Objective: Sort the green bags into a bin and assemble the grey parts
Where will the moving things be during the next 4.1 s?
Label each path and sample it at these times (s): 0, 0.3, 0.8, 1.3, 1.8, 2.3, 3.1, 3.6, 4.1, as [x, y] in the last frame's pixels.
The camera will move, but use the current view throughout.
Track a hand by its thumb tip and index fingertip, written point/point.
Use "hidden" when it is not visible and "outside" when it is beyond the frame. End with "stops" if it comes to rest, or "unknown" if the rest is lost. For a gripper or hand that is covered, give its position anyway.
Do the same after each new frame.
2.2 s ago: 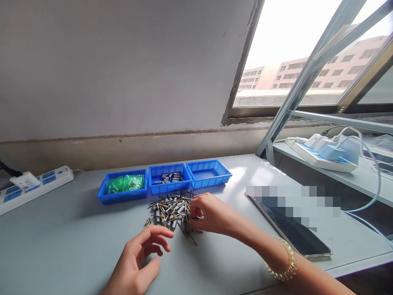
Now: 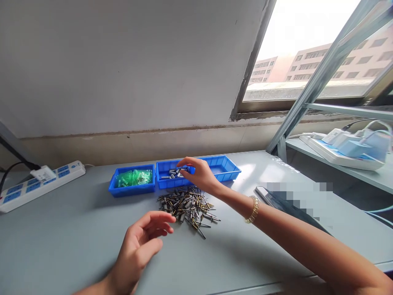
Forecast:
grey metal sleeve: hidden hidden hidden [178, 228] [182, 221] [183, 169] hidden hidden hidden
grey metal sleeve: hidden hidden hidden hidden hidden hidden hidden [183, 235] [184, 218]
left hand: [165, 240]/[173, 221] [162, 233]/[168, 220] [164, 232]/[171, 221] [176, 266]/[187, 222] [169, 250]/[179, 223] [167, 250]/[179, 228] [177, 259]/[185, 237] [175, 278]/[193, 228] [170, 259]/[184, 228]
right hand: [182, 171]/[177, 169] [192, 199]/[189, 205] [190, 204]/[185, 208] [180, 228]/[181, 227] [185, 224]/[182, 223] [183, 173]/[180, 170] [185, 213]/[181, 217] [179, 239]/[180, 235] [183, 221]/[183, 219]

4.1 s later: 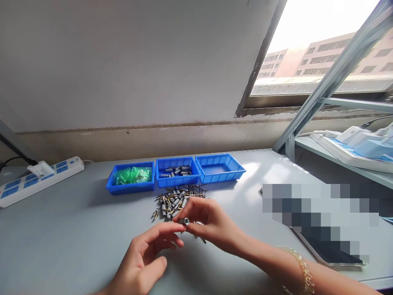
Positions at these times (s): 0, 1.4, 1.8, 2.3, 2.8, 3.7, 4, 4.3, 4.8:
grey metal sleeve: hidden [182, 222] [180, 240] [184, 212] hidden hidden hidden hidden hidden
grey metal sleeve: hidden hidden hidden hidden hidden [160, 201] [176, 222] [178, 246] [185, 230]
left hand: [167, 264]/[182, 232] [174, 261]/[180, 224] [171, 271]/[185, 235] [159, 240]/[174, 223] [159, 213]/[158, 217] [156, 204]/[161, 205] [168, 225]/[173, 223] [187, 257]/[186, 253] [169, 243]/[178, 237]
right hand: [182, 224]/[182, 222] [180, 226]/[181, 227] [176, 242]/[176, 243] [178, 218]/[180, 213] [188, 182]/[183, 181] [188, 207]/[182, 209] [178, 227]/[174, 221] [172, 250]/[173, 250] [176, 238]/[180, 231]

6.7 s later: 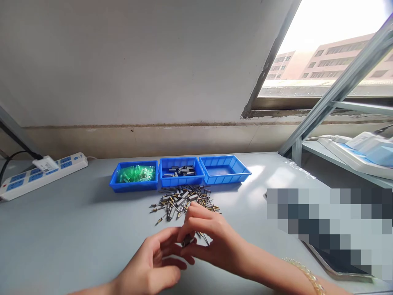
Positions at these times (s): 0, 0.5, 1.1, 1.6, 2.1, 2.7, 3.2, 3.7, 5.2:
grey metal sleeve: [187, 240] [188, 226] [191, 171] hidden hidden hidden hidden hidden hidden
grey metal sleeve: hidden hidden hidden [169, 214] [180, 220] [185, 237] [191, 213] hidden hidden
left hand: [179, 282]/[196, 244] [169, 257]/[181, 231] [155, 206]/[162, 203] [170, 215]/[170, 216] [172, 220]/[176, 221] [181, 237]/[186, 236] [168, 235]/[183, 229] [165, 232]/[176, 227] [183, 273]/[199, 250]
right hand: [180, 245]/[183, 247] [188, 230]/[187, 228] [194, 174]/[187, 172] [200, 202]/[191, 207] [186, 233]/[178, 216] [183, 241]/[186, 243] [189, 219]/[187, 216] [194, 182]/[188, 183] [183, 250]/[184, 250]

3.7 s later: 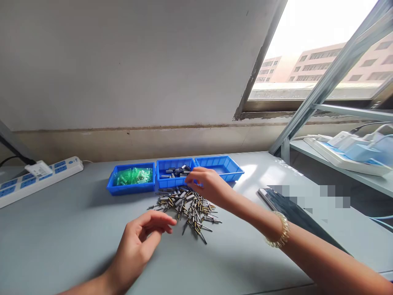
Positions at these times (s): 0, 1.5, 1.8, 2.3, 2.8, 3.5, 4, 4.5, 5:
grey metal sleeve: hidden [186, 244] [185, 226] [188, 177] hidden hidden hidden hidden hidden
grey metal sleeve: hidden hidden hidden hidden hidden [185, 241] [189, 224] [187, 167] hidden
left hand: [163, 232]/[174, 226] [182, 270]/[196, 247] [171, 247]/[182, 228] [157, 202]/[167, 201] [163, 198]/[168, 201] [193, 249]/[194, 244] [175, 236]/[182, 227] [156, 214]/[163, 201] [148, 216]/[152, 212]
right hand: [190, 182]/[184, 183] [181, 248]/[182, 248] [187, 228]/[184, 226] [189, 180]/[181, 179] [198, 193]/[192, 196] [185, 241]/[183, 245] [188, 232]/[187, 230] [187, 169]/[186, 169] [286, 215]/[304, 229]

